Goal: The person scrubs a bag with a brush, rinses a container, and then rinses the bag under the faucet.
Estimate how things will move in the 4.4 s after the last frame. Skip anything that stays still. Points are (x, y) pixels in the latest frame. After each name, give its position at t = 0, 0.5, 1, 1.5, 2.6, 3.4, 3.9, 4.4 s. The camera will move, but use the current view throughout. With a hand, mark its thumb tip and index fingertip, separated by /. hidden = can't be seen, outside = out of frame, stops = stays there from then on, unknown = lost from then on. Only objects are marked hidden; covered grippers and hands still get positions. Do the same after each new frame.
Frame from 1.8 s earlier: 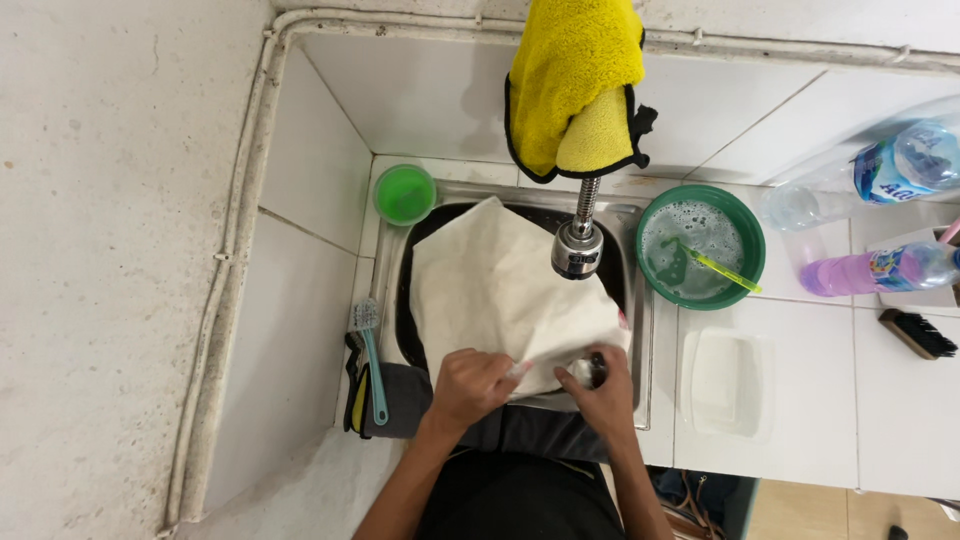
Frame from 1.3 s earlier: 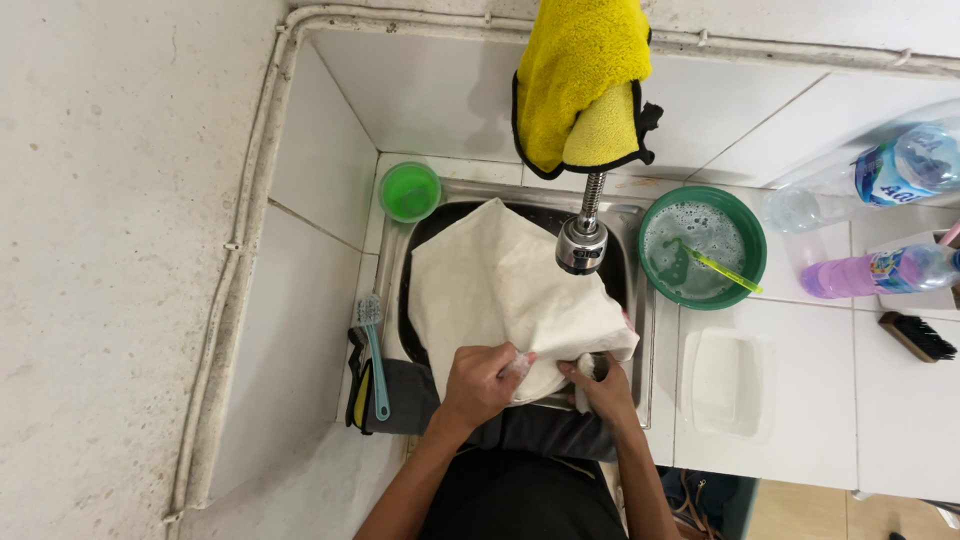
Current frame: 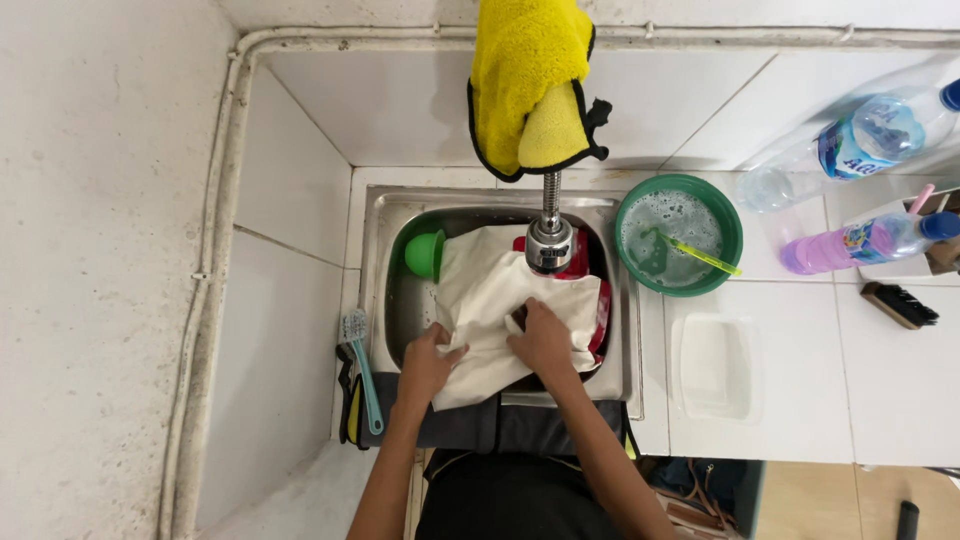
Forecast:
cream and red fabric bag: (513, 312) (526, 319) (526, 320) (530, 315) (529, 325) (493, 321) (498, 327) (505, 328)
black scrub brush with white bristles: (522, 316) (539, 350) (538, 352) (519, 364) (653, 234) (503, 324) (519, 316) (537, 298)
small green plastic cup: (426, 255) (423, 259) (388, 210) stops
left hand: (469, 357)/(450, 353) (421, 266)/(409, 268) (376, 229)/(384, 236) (508, 339)/(480, 308) (455, 322)/(466, 314) (449, 347)/(461, 350) (434, 356)/(455, 383) (438, 368)/(458, 394)
right hand: (512, 346)/(530, 311) (527, 383)/(542, 356) (531, 382)/(530, 347) (513, 391)/(507, 352) (636, 241)/(657, 226) (489, 341)/(486, 332) (500, 331)/(500, 313) (536, 314)/(526, 296)

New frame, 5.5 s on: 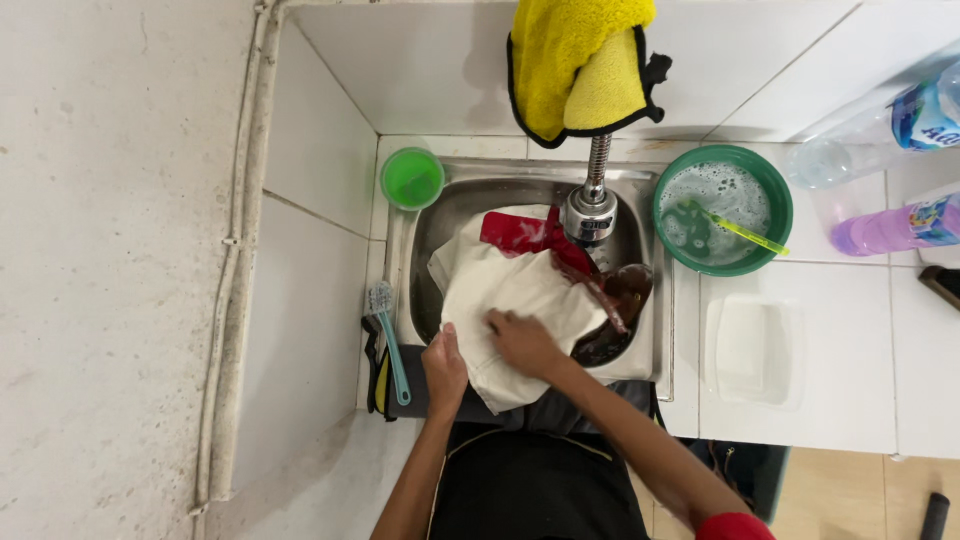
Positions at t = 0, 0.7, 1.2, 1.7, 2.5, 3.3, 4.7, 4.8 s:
cream and red fabric bag: (518, 300) (524, 283) (520, 285) (518, 289) (506, 277) (496, 270) (477, 294) (477, 290)
black scrub brush with white bristles: (498, 324) (620, 295) (598, 289) (655, 302) (702, 210) (467, 302) (453, 318) (496, 283)
left hand: (449, 332)/(468, 351) (516, 311)/(516, 322) (500, 297)/(505, 289) (436, 309)/(429, 309) (445, 313)/(451, 329) (429, 312)/(439, 306) (416, 348)/(423, 341) (422, 351)/(429, 380)
right hand: (487, 342)/(486, 329) (593, 290)/(606, 282) (580, 314)/(591, 285) (629, 322)/(642, 303) (689, 223)/(719, 201) (443, 314)/(449, 301) (452, 330)/(449, 319) (498, 296)/(476, 271)

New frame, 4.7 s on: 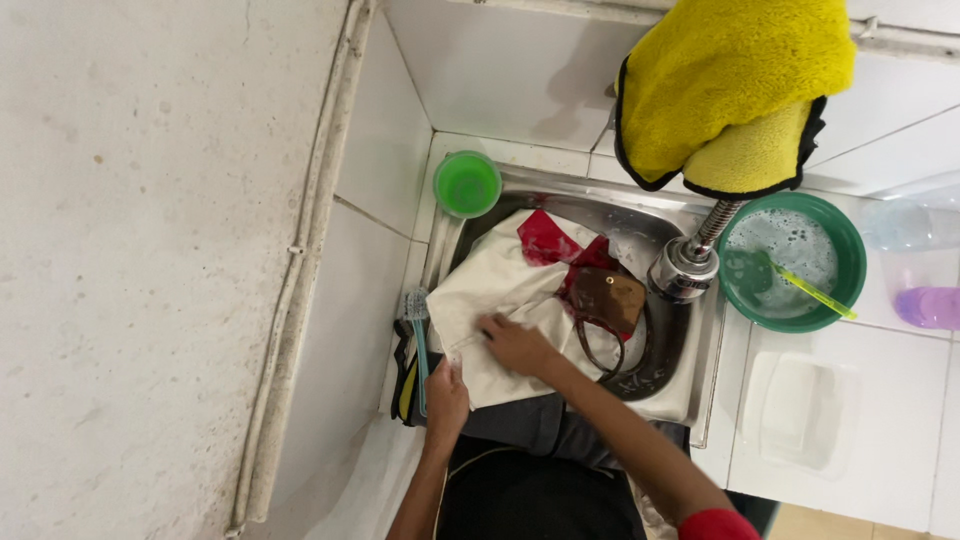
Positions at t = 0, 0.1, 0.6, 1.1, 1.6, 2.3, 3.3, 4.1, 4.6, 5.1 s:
cream and red fabric bag: (521, 307) (522, 304) (525, 306) (525, 304) (522, 296) (537, 302) (541, 315) (528, 324) (547, 329) (557, 333)
black scrub brush with white bristles: (492, 328) (538, 297) (537, 295) (556, 299) (518, 336) (575, 312) (646, 307) (668, 310) stops
left hand: (453, 357)/(457, 347) (458, 361)/(462, 392) (464, 367)/(463, 398) (463, 367)/(471, 397) (476, 371)/(493, 404) (496, 378)/(485, 345) (601, 385)/(570, 368) (590, 379)/(599, 366) (643, 366)/(618, 321) (621, 365)/(617, 364)
right hand: (491, 341)/(487, 328) (539, 310)/(520, 281) (542, 324)/(521, 293) (559, 315)/(540, 298) (513, 352)/(506, 338) (567, 326)/(568, 306) (628, 252)/(634, 238) (616, 306)/(627, 297) (646, 336)/(650, 343) (639, 393)/(618, 371)

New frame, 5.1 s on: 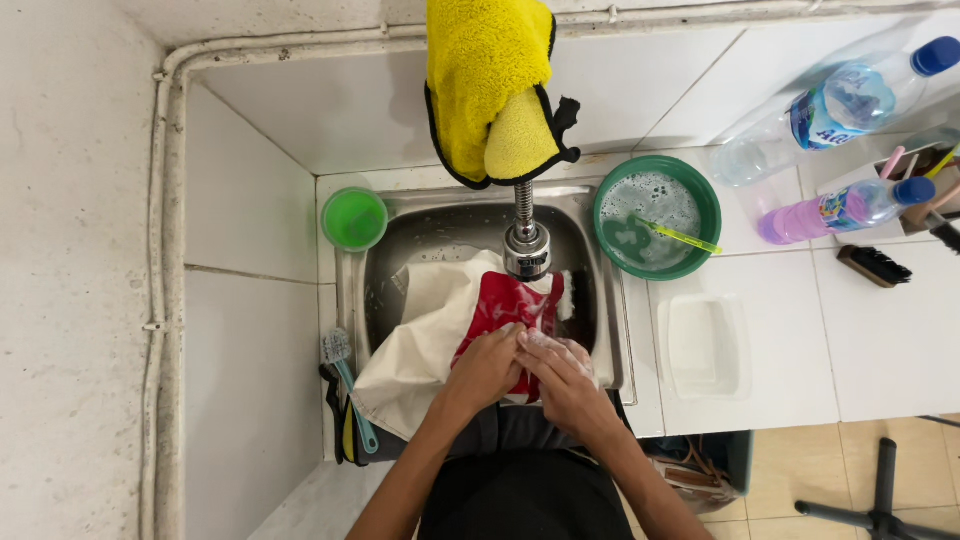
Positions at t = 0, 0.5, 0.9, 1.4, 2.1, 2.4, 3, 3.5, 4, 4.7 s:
cream and red fabric bag: (458, 342) (455, 333) (457, 332) (451, 328) (443, 323) (443, 324) (435, 324) (437, 319) (436, 322) (452, 312)
black scrub brush with white bristles: (569, 297) (569, 297) (569, 297) (569, 286) (519, 314) (486, 308) (480, 306) (558, 171) (657, 235) (639, 214)
left hand: (526, 356)/(524, 356) (481, 334)/(474, 340) (470, 343)/(466, 352) (453, 314)/(449, 324) (455, 310)/(453, 323) (464, 312)/(462, 323) (468, 323)/(466, 330) (460, 322)/(459, 331) (466, 329)/(460, 338) (460, 296)/(456, 296)
right hand: (540, 377)/(514, 362) (540, 379)/(515, 348) (532, 376)/(507, 356) (554, 315)/(548, 275) (512, 340)/(503, 305) (495, 309)/(493, 309) (484, 314)/(483, 313) (544, 174)/(558, 155) (653, 233)/(681, 236) (624, 240)/(651, 210)

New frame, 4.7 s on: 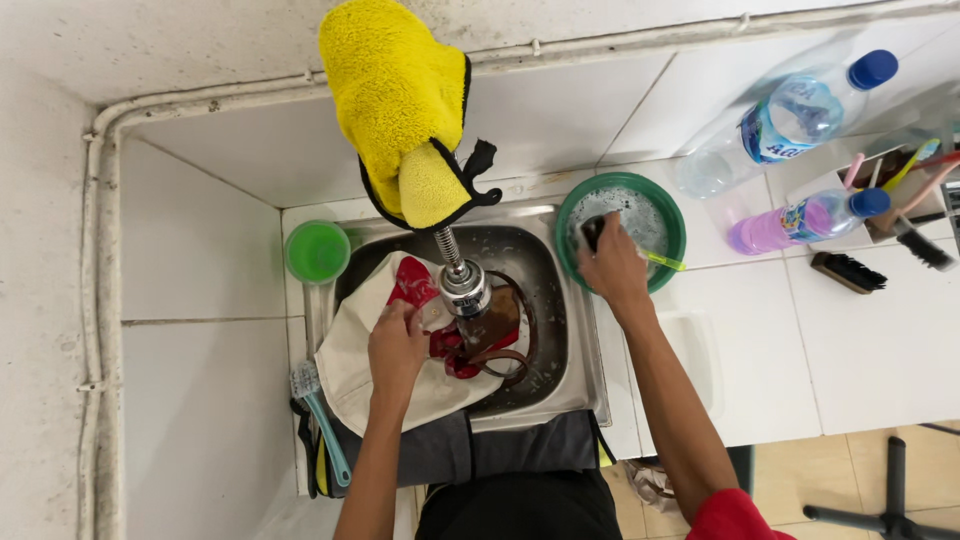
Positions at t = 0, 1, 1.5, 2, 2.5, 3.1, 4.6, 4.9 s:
cream and red fabric bag: (413, 342) (377, 346) (376, 343) stops
black scrub brush with white bristles: (595, 234) hidden hidden hidden hidden hidden hidden (418, 403)
left hand: (419, 326)/(417, 325) (452, 356)/(443, 358) (355, 361)/(385, 328) (384, 355)/(416, 379) (370, 372)/(398, 407) (392, 374)/(421, 404) (361, 379)/(397, 408) (364, 372)/(396, 390)
right hand: (582, 261)/(609, 228) (424, 349)/(412, 352) (401, 375)/(398, 370) (409, 317)/(403, 317) (410, 339)/(398, 324) (444, 342)/(435, 353) (384, 388)/(383, 353) (431, 408)/(424, 360)

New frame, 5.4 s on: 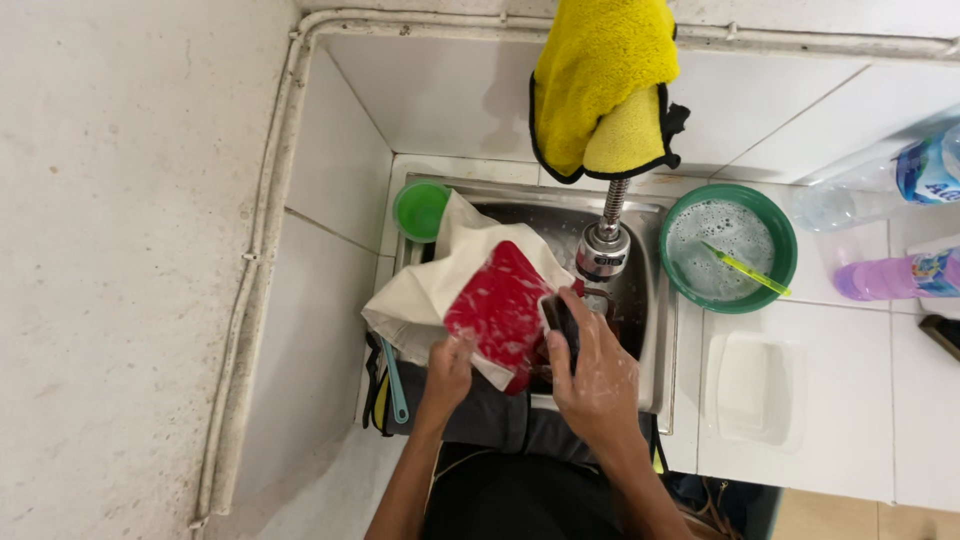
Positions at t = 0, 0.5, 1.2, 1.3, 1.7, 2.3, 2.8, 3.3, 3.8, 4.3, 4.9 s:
cream and red fabric bag: (473, 293) (482, 309) (496, 296) (502, 300) (508, 305) (508, 305) (521, 308) (541, 293) (545, 308) stops
black scrub brush with white bristles: (559, 326) (489, 327) (574, 253) (563, 254) (563, 254) (563, 254) hidden hidden hidden hidden hidden
small green plastic cup: (423, 210) (423, 210) (423, 210) (423, 210) (423, 210) (423, 210) (423, 210) (423, 210) (423, 210) (423, 210) (478, 271)
left hand: (468, 343)/(472, 372) (473, 361)/(477, 389) (520, 318)/(506, 285) (539, 319)/(528, 286) (555, 293)/(561, 265) (597, 291)/(597, 264) (483, 296)/(479, 291) (601, 364)/(600, 356) (583, 351)/(578, 293) (596, 322)/(598, 312) (515, 312)/(488, 270)
right hand: (553, 340)/(555, 292) (490, 337)/(481, 307) (596, 232)/(608, 224) (596, 213)/(608, 207) (571, 244)/(574, 244) (575, 273)/(569, 297) (561, 258)/(553, 276) (591, 309)/(593, 287) (573, 319)/(571, 312) (542, 304)/(526, 310) (544, 308)/(542, 305)

